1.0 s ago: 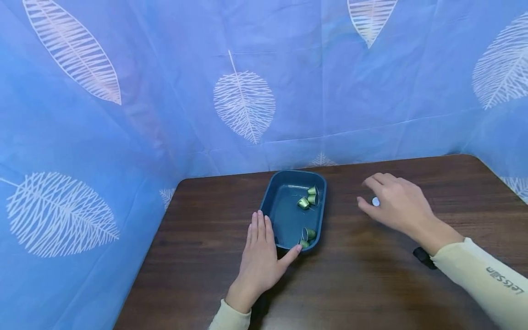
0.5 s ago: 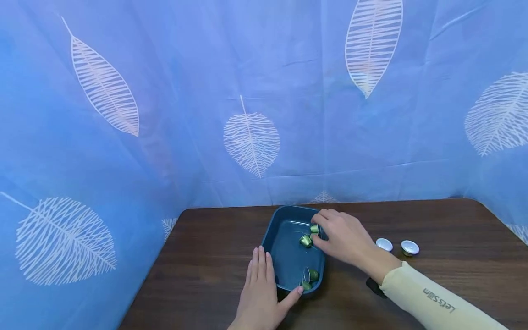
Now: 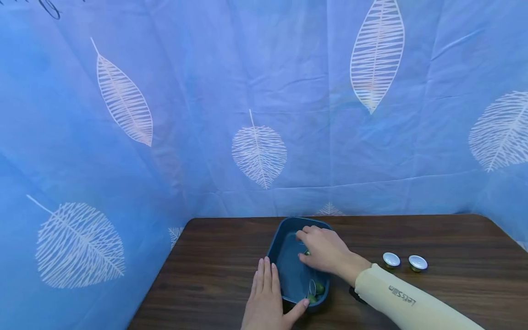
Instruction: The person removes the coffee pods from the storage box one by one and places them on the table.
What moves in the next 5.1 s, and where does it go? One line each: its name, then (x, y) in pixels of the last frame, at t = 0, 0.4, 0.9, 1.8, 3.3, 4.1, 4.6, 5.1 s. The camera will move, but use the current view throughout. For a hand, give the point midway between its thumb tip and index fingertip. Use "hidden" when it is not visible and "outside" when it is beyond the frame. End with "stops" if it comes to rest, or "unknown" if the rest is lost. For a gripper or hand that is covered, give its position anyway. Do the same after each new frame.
right hand: (304, 250) (301, 254) (303, 253) (308, 259) (307, 262) stops

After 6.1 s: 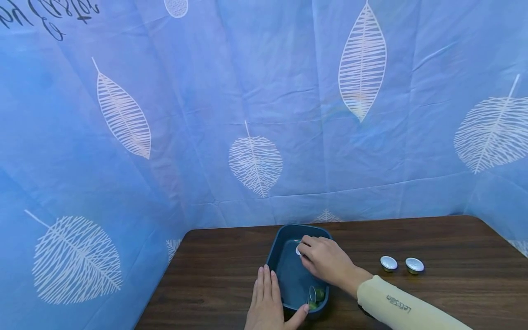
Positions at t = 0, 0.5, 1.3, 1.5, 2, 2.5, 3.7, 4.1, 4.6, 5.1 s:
green coffee pod with silver lid: (299, 250) (321, 245) (359, 258) (366, 264) (379, 276) (384, 282) (392, 286) stops
right hand: (304, 255) (325, 251) (363, 265) (373, 273) (389, 286) (394, 294) stops

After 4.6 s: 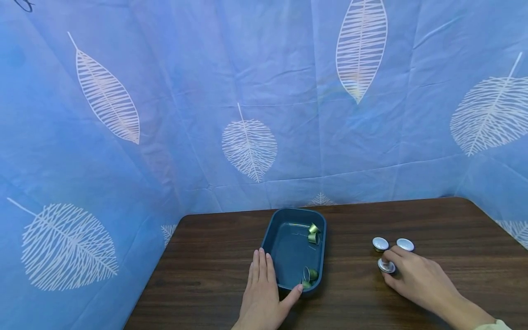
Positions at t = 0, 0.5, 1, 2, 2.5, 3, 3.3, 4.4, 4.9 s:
right hand: (390, 274) (387, 272) (356, 254) (311, 250) (300, 247) (295, 247) (295, 248) (300, 253) (302, 252)

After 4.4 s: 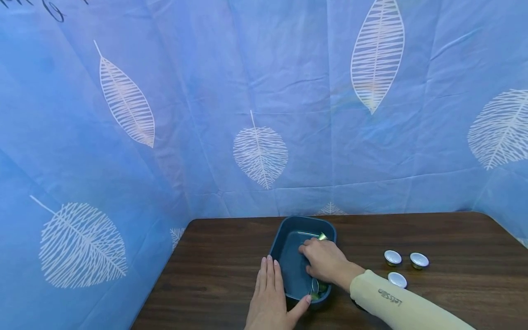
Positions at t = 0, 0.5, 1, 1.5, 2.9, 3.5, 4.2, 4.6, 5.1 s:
right hand: (308, 262) (311, 261) (312, 254) (318, 255) (314, 259) stops

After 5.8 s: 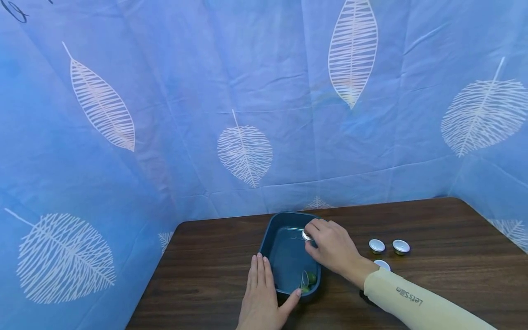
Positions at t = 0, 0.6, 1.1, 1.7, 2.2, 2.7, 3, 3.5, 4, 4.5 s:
green coffee pod with silver lid: (307, 236) (329, 236) (361, 239) (387, 245) (404, 256) (408, 265) stops
right hand: (311, 239) (335, 239) (365, 244) (391, 252) (408, 263) (414, 273) (414, 274) (415, 275) (404, 254) (385, 232)

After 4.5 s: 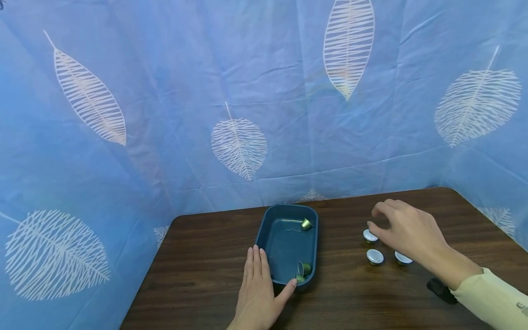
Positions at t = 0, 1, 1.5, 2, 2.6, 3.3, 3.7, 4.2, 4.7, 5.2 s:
green coffee pod with silver lid: (305, 269) (305, 269) (305, 269) (305, 269) (305, 269) (297, 264) stops
right hand: (378, 223) (342, 229) (315, 241) (299, 259) (297, 268) (298, 270) (301, 269) (303, 266) (303, 265) (296, 259)

